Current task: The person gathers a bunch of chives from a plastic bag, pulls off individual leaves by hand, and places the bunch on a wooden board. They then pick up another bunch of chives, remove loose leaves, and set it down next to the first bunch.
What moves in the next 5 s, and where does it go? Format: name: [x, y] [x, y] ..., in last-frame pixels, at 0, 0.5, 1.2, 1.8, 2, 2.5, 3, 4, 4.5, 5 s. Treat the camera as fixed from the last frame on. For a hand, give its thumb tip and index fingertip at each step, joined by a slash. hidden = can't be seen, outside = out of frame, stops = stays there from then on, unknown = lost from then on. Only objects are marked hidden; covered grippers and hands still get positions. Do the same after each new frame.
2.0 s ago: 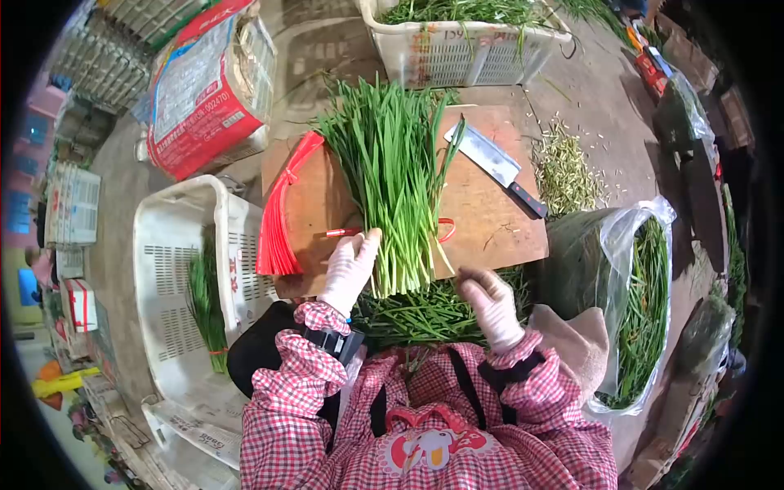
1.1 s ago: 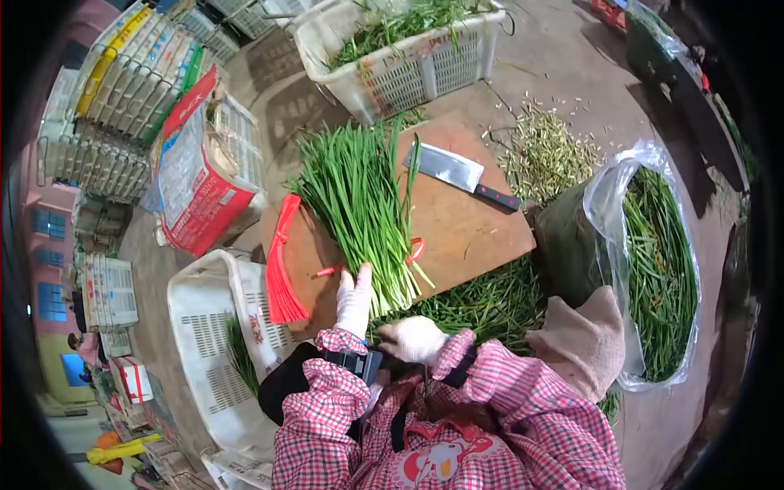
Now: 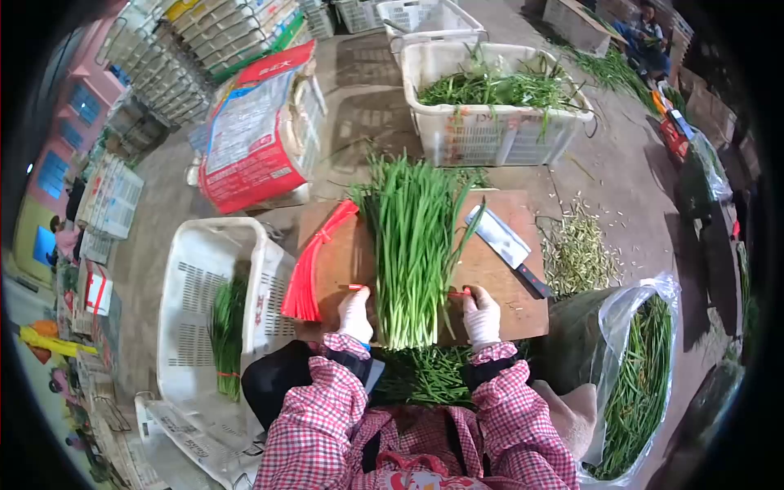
left hand: [365, 288]/[368, 287] [358, 283]/[360, 288] [337, 268]/[330, 264] [592, 436]/[602, 415] [597, 475]/[600, 465] [570, 489]/[574, 482] [563, 487]/[565, 480] [569, 489]/[563, 483] [575, 488]/[565, 484] outside/[562, 485]
right hand: [466, 295]/[466, 288] [465, 291]/[466, 289] [487, 357]/[494, 332] outside outside [521, 485]/[528, 481] outside/[529, 489] [542, 441]/[546, 439] [542, 463]/[556, 456] [542, 480]/[555, 474]

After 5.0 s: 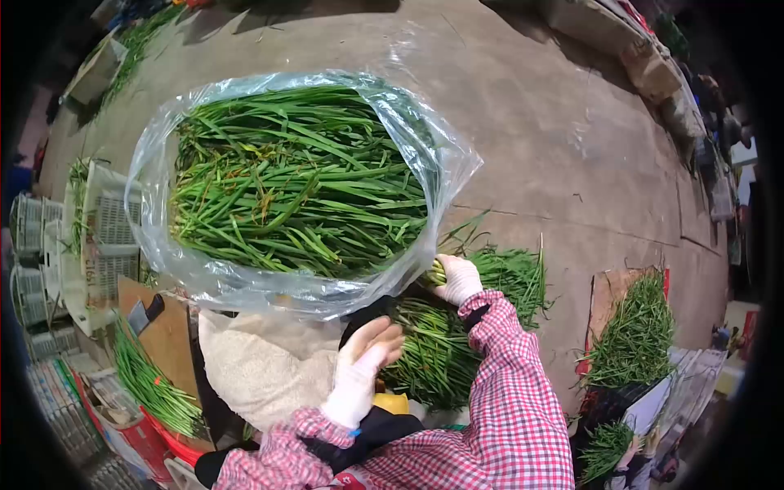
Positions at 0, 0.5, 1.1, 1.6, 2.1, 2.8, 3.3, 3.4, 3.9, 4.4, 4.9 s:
bunch of green chives: [484, 269] [468, 307] [453, 312] [443, 346] [436, 354] [435, 360] [432, 370] [436, 378] [382, 464] outside outside
left hand: [387, 343]/[385, 321] [453, 329]/[417, 311] [419, 323]/[413, 313] [423, 327]/[419, 318] [413, 332]/[408, 326] [415, 340]/[410, 331] [420, 351]/[415, 342] [419, 363]/[415, 353] outside/[341, 480] outside unknown
right hand: [433, 289]/[438, 261] [430, 325]/[438, 297] [424, 355]/[424, 323] [429, 328]/[417, 298] [420, 314]/[417, 288] [411, 331]/[411, 294] [408, 316]/[403, 284] [410, 316]/[407, 284] [426, 299]/[419, 283] [481, 320]/[470, 303] [213, 489]/[170, 436]

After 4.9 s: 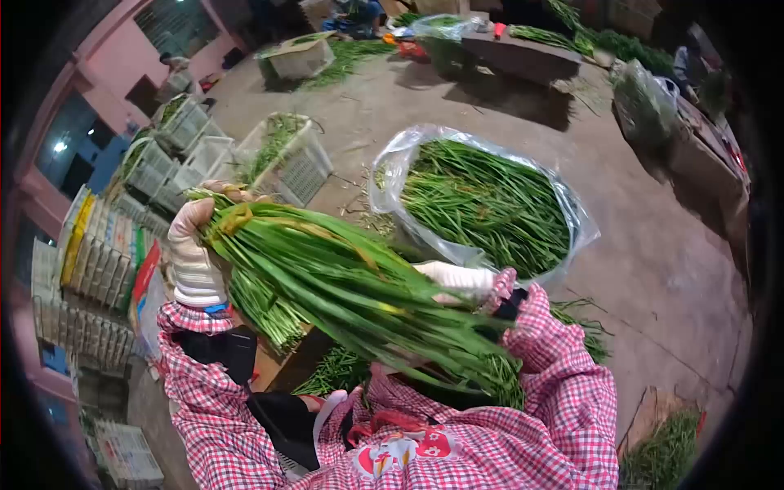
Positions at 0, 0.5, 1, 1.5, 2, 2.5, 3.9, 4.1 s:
bunch of green chives: [343, 284] [249, 208] [283, 300] [313, 293] [305, 260] [233, 190] [235, 362] [249, 399]
left hand: [201, 199]/[224, 182] [155, 230]/[159, 217] [279, 392]/[277, 379] [221, 341]/[234, 309] [264, 295]/[286, 286] [250, 251]/[242, 229] [216, 351]/[227, 344] [200, 403]/[208, 396]
right hand: [423, 302]/[394, 272] [357, 372]/[322, 330] [339, 278]/[294, 275] [324, 264]/[312, 267] [307, 245]/[295, 250] [237, 226]/[235, 204] [265, 334]/[269, 328] [317, 338]/[306, 318]

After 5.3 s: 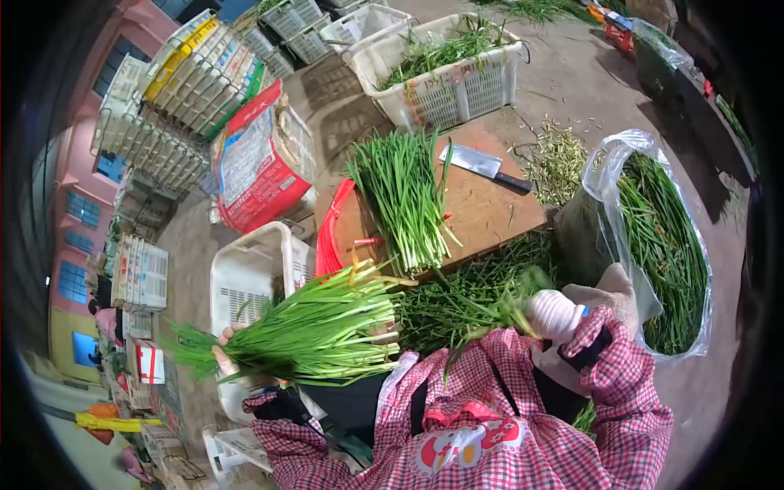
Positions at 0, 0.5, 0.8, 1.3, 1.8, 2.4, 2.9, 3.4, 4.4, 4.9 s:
bunch of green chives: [300, 333] [303, 335] [296, 335] [307, 342] [320, 339] [320, 327] [321, 339] [309, 331] [326, 310] [308, 295]
left hand: [212, 349]/[227, 337] [219, 348]/[237, 340] [211, 350]/[231, 339] [216, 344]/[235, 337] [221, 342]/[241, 340] [235, 345]/[251, 331] [230, 356]/[244, 347] [218, 350]/[236, 337] [249, 334]/[264, 316] [241, 338]/[252, 318]
right hand: [517, 329]/[509, 311] [417, 301]/[413, 290] [471, 307]/[471, 302] [411, 319]/[399, 299] [498, 270]/[493, 273] [456, 296]/[447, 308] [440, 307]/[434, 291] [476, 285]/[477, 286] [465, 362]/[468, 376] [439, 355]/[434, 305]

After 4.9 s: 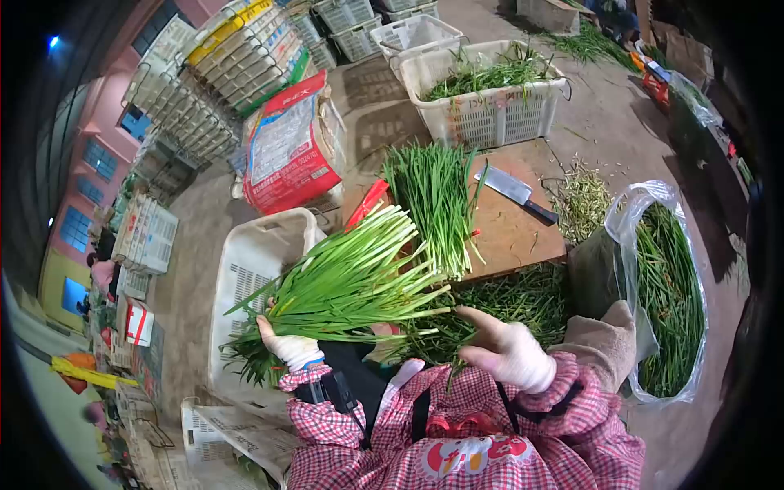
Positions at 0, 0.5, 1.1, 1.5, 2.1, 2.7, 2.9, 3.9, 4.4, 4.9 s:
bunch of green chives: [333, 284] [343, 294] [316, 288] [328, 289] [338, 294] [342, 295] [345, 290] [303, 274] [313, 273] [311, 277]
left hand: [256, 316]/[271, 298] [258, 307]/[271, 290] [233, 308]/[245, 286] [238, 303]/[251, 281] [244, 305]/[262, 293] [252, 300]/[268, 285] [253, 299]/[270, 283] [227, 313]/[239, 297] [235, 311]/[250, 295] [232, 314]/[246, 296]
right hand: [465, 358]/[466, 312] [414, 348]/[408, 354] [489, 364]/[482, 339] [417, 334]/[421, 322] [483, 341]/[480, 312] [444, 304]/[436, 303] [498, 286]/[485, 284] [506, 341]/[510, 310] [384, 333]/[375, 309] [503, 360]/[499, 350]

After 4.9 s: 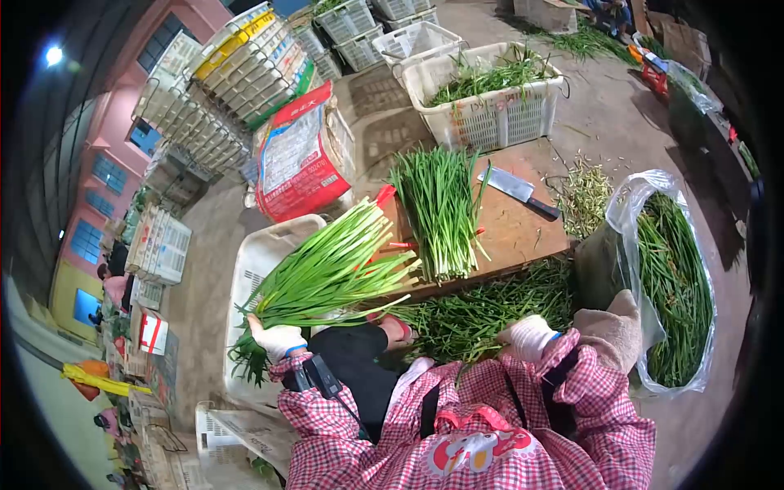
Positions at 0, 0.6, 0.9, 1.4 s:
bunch of green chives: [321, 276] [342, 277] [333, 278] [345, 282]
left hand: [246, 311]/[259, 294] [266, 315]/[278, 296] [258, 317]/[270, 299] [265, 315]/[276, 293]
right hand: [509, 352]/[504, 343] [416, 369]/[412, 392] [505, 366]/[496, 348] [414, 317]/[406, 300]

